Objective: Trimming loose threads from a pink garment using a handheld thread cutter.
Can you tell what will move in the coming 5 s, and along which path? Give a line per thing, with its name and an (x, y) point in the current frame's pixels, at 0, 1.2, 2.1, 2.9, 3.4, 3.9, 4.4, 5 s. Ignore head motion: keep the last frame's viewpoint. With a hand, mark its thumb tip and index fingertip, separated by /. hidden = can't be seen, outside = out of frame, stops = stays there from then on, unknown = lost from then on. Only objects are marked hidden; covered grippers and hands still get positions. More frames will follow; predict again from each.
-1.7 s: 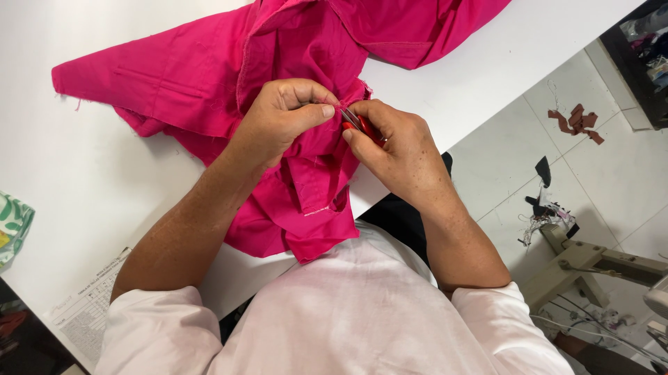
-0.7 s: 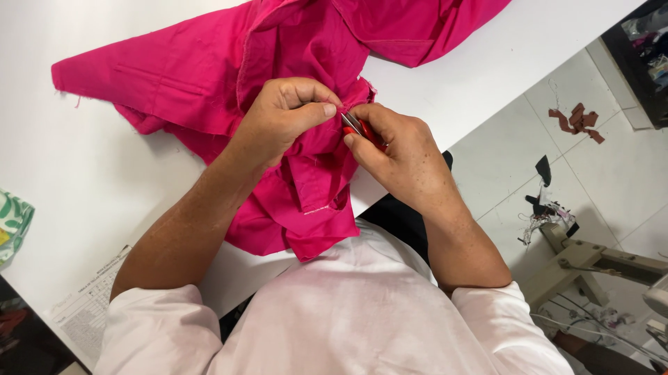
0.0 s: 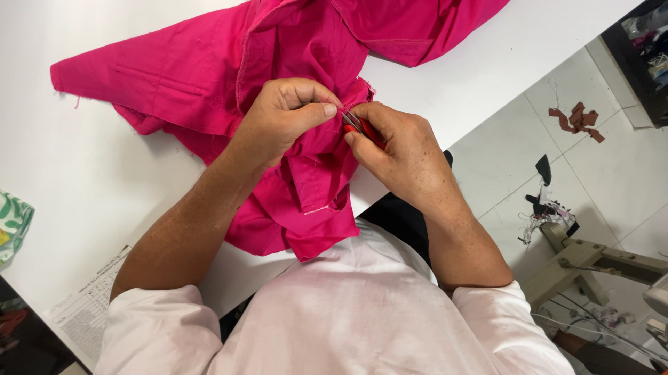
left hand: (339, 109)/(348, 105) (338, 110)/(346, 106) (337, 110)/(346, 106) (338, 112)/(348, 106) (341, 124)/(348, 109) (337, 117)/(346, 107) (337, 107)/(345, 109) (336, 107)/(345, 108)

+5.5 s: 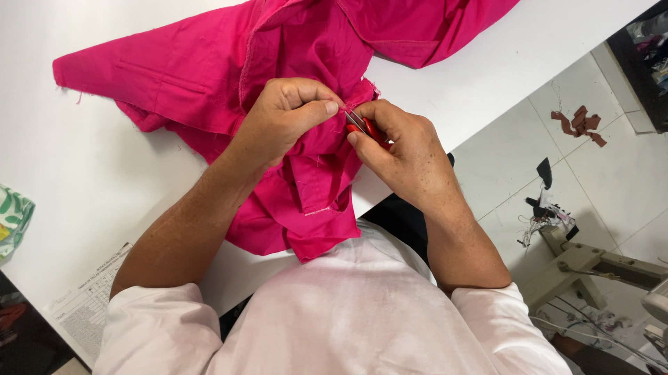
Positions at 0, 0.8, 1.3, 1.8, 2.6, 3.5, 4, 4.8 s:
red thread cutter: (365, 128) (366, 127) (367, 133) (367, 131) (360, 119) (355, 118) (393, 115) (456, 71)
left hand: (340, 107)/(349, 110) (341, 112)/(348, 115) (341, 111)/(348, 112) (341, 113)/(349, 115) (341, 110)/(346, 112) (334, 108)/(341, 113) (333, 112)/(339, 118) (341, 110)/(333, 131)
right hand: (355, 135)/(351, 123) (354, 134)/(355, 125) (358, 141)/(358, 134) (358, 139)/(358, 132) (342, 116)/(341, 110) (360, 110)/(349, 110) (377, 109)/(371, 110) (445, 67)/(438, 67)

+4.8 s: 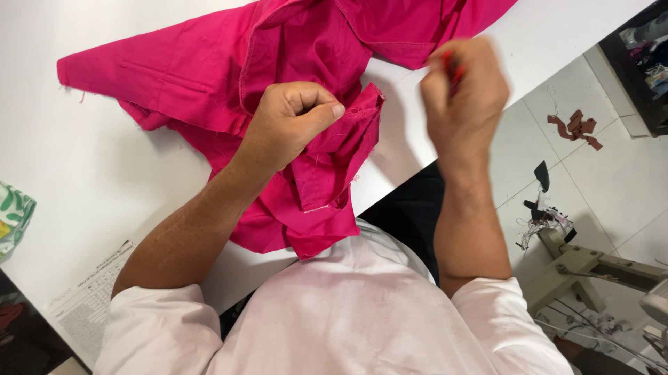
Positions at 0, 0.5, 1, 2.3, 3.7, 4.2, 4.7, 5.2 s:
red thread cutter: (452, 69) (378, 113) (403, 67) (380, 122) stops
left hand: (341, 108)/(333, 127) (343, 110)/(342, 123) (345, 117)/(348, 119) (342, 113)/(351, 120) (345, 120)/(352, 123) (344, 126)/(353, 124) stops
right hand: (442, 65)/(435, 65) (374, 111)/(361, 112) (400, 62)/(397, 68) (370, 132)/(369, 122) (370, 136)/(371, 128) (367, 136)/(365, 123) stops

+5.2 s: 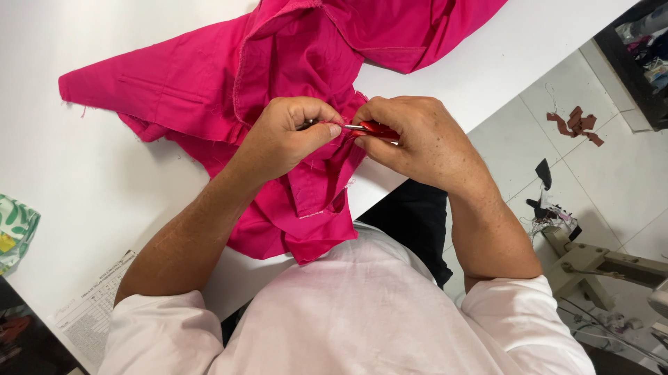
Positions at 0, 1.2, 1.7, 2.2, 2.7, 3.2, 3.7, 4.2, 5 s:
red thread cutter: (373, 130) (374, 132) (373, 129) (402, 112) (377, 131) (375, 130) (370, 129) (375, 130) (376, 130)
right hand: (363, 138)/(359, 127) (364, 143)/(357, 137) (363, 139)/(358, 132) (380, 126)/(386, 113) (364, 141)/(367, 136) (364, 141)/(365, 137) (358, 139)/(358, 135) (364, 140)/(366, 138) (371, 141)/(368, 136)

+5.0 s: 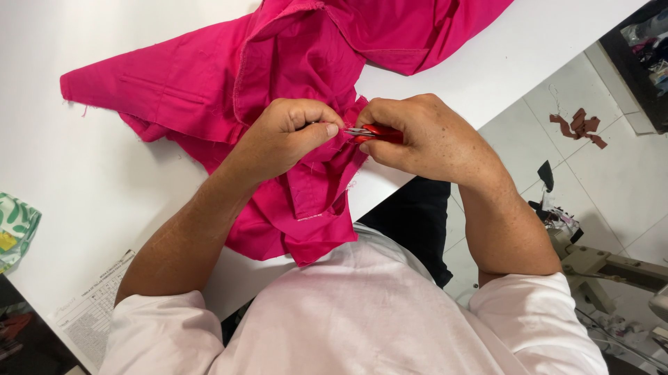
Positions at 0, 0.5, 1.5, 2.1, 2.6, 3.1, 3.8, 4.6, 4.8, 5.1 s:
red thread cutter: (376, 132) (371, 133) (373, 153) (353, 162) (351, 160) (395, 121) (433, 40) (395, 79) (387, 87) (375, 98)
left hand: (336, 133)/(346, 140) (337, 132)/(345, 141) (337, 126)/(342, 136) (345, 120)/(351, 122) (344, 120)/(349, 119) (341, 121)/(350, 119) (340, 129)/(341, 134) (324, 119)/(326, 111) (323, 114)/(325, 106) (327, 116)/(331, 107)
right hand: (371, 144)/(368, 139) (364, 144)/(363, 138) (358, 161)/(365, 149) (334, 147)/(347, 135) (335, 143)/(349, 130) (363, 121)/(368, 100) (404, 20)/(407, 34) outside (352, 4)/outside (345, 109)/(342, 102)

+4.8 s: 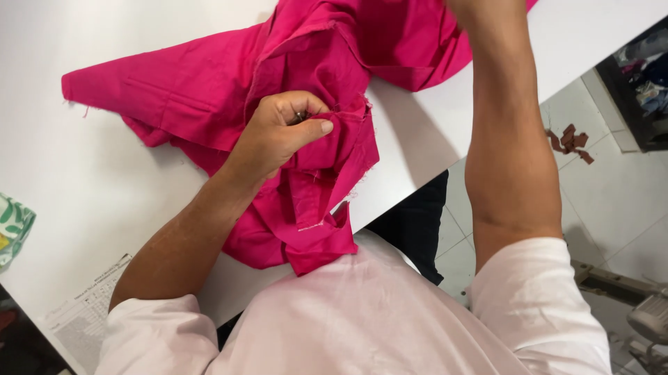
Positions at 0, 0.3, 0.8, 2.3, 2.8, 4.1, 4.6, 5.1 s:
red thread cutter: (400, 105) (388, 115) (408, 124) (382, 143) (386, 147) (383, 145) (385, 121) (381, 138)
left hand: (335, 127)/(337, 119) (339, 129)/(343, 121) (354, 139)/(361, 128) (354, 141)/(359, 144) (352, 142)/(358, 145) stops
right hand: (371, 22)/(381, 18) (357, 123)/(355, 117) (378, 127)/(374, 129) (366, 155)/(373, 132) (370, 158)/(378, 133) (368, 157)/(375, 130) (366, 132)/(379, 113) (351, 144)/(360, 144)

